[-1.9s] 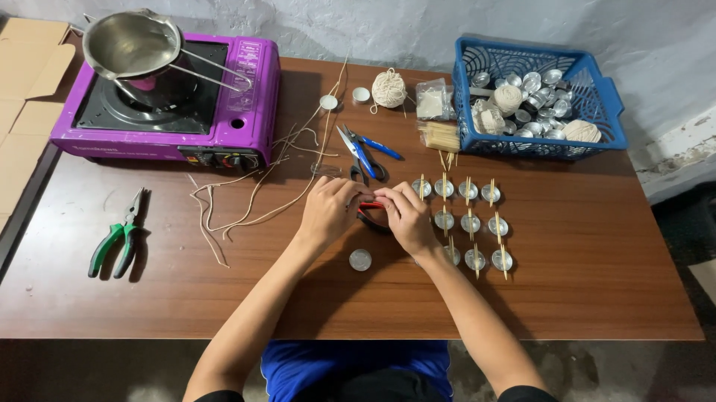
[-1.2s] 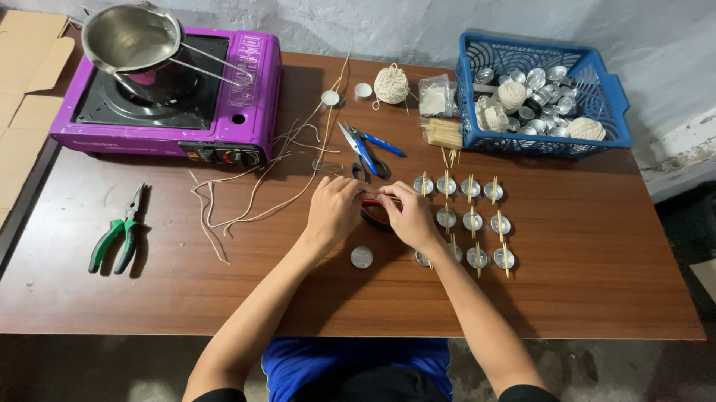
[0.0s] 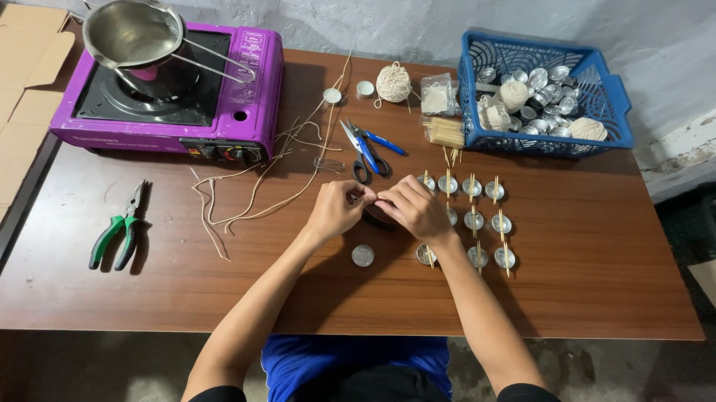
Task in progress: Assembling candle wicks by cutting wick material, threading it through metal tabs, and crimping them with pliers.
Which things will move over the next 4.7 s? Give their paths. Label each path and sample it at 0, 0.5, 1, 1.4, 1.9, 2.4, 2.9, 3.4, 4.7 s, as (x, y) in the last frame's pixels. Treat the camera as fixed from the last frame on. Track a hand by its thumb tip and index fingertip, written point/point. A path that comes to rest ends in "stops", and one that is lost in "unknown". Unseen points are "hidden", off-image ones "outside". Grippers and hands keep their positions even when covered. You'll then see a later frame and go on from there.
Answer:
red and black pliers: (376, 210) (376, 210) (376, 210) (376, 210) (376, 210) (361, 205) (377, 196) (381, 197) (385, 198)
wooden stick wick holder: (376, 197) (376, 200) (390, 198) (385, 191) (371, 182) (353, 177) (348, 165) (348, 174) (359, 175)
left hand: (373, 198)/(372, 196) (372, 198)/(372, 197) (374, 193)/(372, 188) (375, 190)/(373, 187) (373, 181)/(369, 170) (350, 160)/(348, 142) (347, 164)/(339, 138) (359, 178)/(333, 144) (359, 182)/(359, 176)
right hand: (379, 199)/(382, 198) (381, 201)/(382, 199) (379, 196)/(378, 195) (378, 194)/(378, 191) (371, 191)/(376, 180) (360, 221)/(373, 206) (379, 212)/(388, 217) (387, 207)/(396, 221) (392, 209)/(397, 217)

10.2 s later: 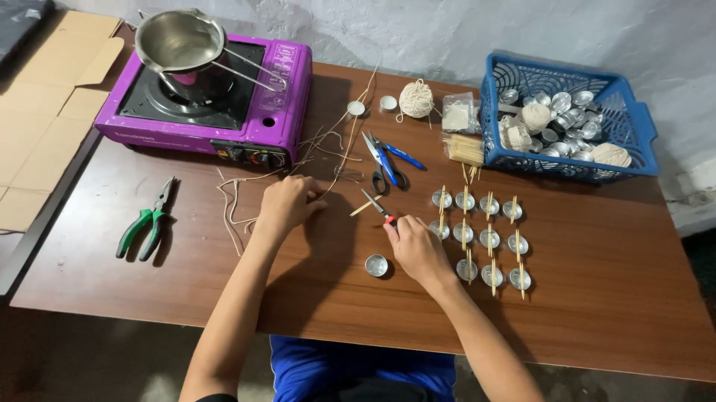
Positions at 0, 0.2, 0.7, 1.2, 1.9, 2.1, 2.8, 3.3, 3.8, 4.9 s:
wooden stick wick holder: (365, 205) (364, 207) (365, 201) (366, 199) (364, 195) (359, 189) (341, 216) stops
blue-handled cutters: (390, 155) (390, 155) (390, 155) (390, 155) (390, 155) (390, 155) (390, 155) (390, 155) (371, 152) (409, 145)
left hand: (318, 206)/(315, 192) (322, 201)/(319, 194) (367, 205)/(369, 203) (367, 202)/(371, 197) (368, 197)/(373, 192) (359, 192)/(362, 189) (335, 199)/(334, 192) (345, 159)/(343, 154) (353, 151)/(349, 147) (355, 150)/(353, 146)
right hand: (383, 229)/(400, 236) (383, 231)/(400, 236) (385, 225)/(400, 238) (385, 221)/(400, 235) (386, 220)/(399, 233) (388, 219)/(401, 228) (388, 242)/(399, 236) (360, 161)/(360, 156) (381, 173)/(381, 162) (390, 190)/(399, 178)

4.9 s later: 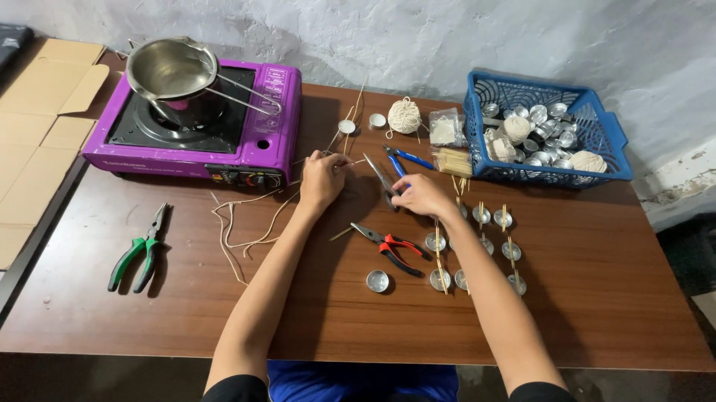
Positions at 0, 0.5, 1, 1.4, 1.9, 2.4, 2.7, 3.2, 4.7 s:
black-handled scissors: (384, 182) (372, 183) (367, 183) (366, 188) (369, 190) (368, 187) (370, 187) (370, 189) (380, 192)
left hand: (350, 166)/(348, 163) (354, 169)/(349, 167) (356, 172)/(351, 169) (353, 174)/(350, 172) (357, 172)/(352, 169) (357, 169)/(353, 169) (359, 170)/(355, 168) (357, 170)/(354, 168) (375, 169)/(371, 164)
right hand: (388, 205)/(395, 192) (365, 189)/(369, 202) (358, 199)/(363, 203) (359, 201)/(362, 207) (361, 206)/(366, 209) (359, 201)/(365, 207) (361, 203)/(368, 208) (362, 207)/(366, 208) (383, 170)/(384, 169)

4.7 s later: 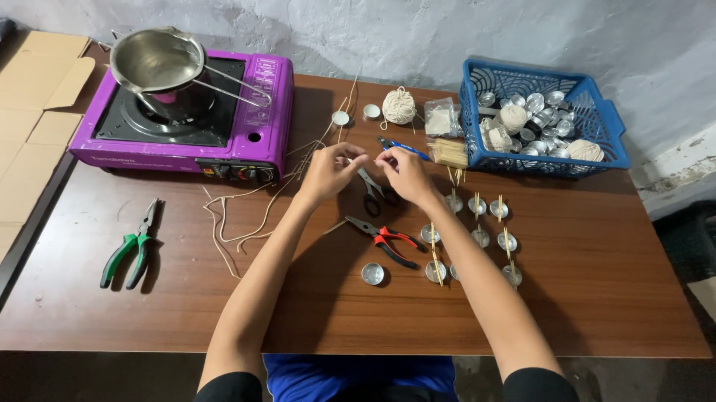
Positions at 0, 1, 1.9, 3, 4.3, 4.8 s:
wooden stick wick holder: (335, 227) hidden (399, 163) (402, 165) (403, 171) (405, 177)
left hand: (369, 161)/(365, 156) (348, 131)/(351, 115) (394, 154)/(380, 131) (387, 161)/(368, 132) (405, 175)/(402, 162) (402, 181)/(400, 169)
right hand: (378, 162)/(378, 161) (337, 192)/(339, 189) (406, 171)/(406, 165) (406, 173)/(404, 170) (410, 177)/(407, 171) (408, 180)/(404, 178)

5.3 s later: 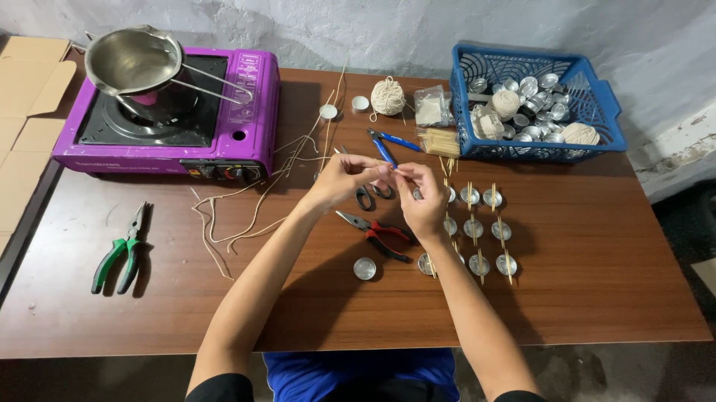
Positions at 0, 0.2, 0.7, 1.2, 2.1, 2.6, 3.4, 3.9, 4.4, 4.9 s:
wooden stick wick holder: (393, 170) (392, 171) (391, 178) (389, 175) (392, 175) (390, 182) (389, 183) (390, 197) (366, 251) (364, 266)
left hand: (395, 171)/(394, 169) (390, 177)/(391, 167) (389, 187)/(391, 177) (385, 183)/(385, 176) (383, 178)/(384, 175) (383, 183)/(385, 183) (381, 183)/(378, 187) (381, 191)/(380, 183) (368, 237)/(369, 226) (368, 255)/(362, 236)
right hand: (398, 172)/(400, 168) (396, 174)/(404, 169) (395, 181)/(405, 170) (392, 179)/(403, 165) (394, 177)/(400, 169) (391, 180)/(389, 178) (389, 181)/(388, 177) (398, 206)/(395, 205) (367, 268)/(366, 265) (360, 283)/(358, 283)

